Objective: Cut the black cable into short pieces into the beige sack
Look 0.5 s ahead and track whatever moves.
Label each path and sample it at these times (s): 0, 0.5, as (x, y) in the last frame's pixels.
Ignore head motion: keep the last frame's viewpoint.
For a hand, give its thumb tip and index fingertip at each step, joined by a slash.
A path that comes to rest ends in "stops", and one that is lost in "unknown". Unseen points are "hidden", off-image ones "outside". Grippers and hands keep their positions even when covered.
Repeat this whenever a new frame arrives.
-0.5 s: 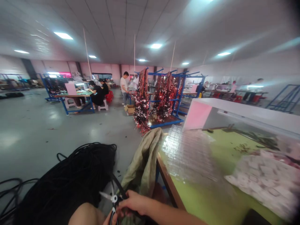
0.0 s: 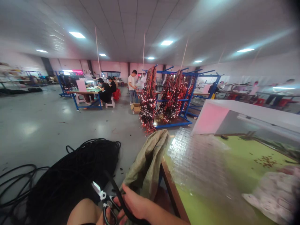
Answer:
right hand: (120, 188)/(112, 208) (116, 208)/(117, 201)

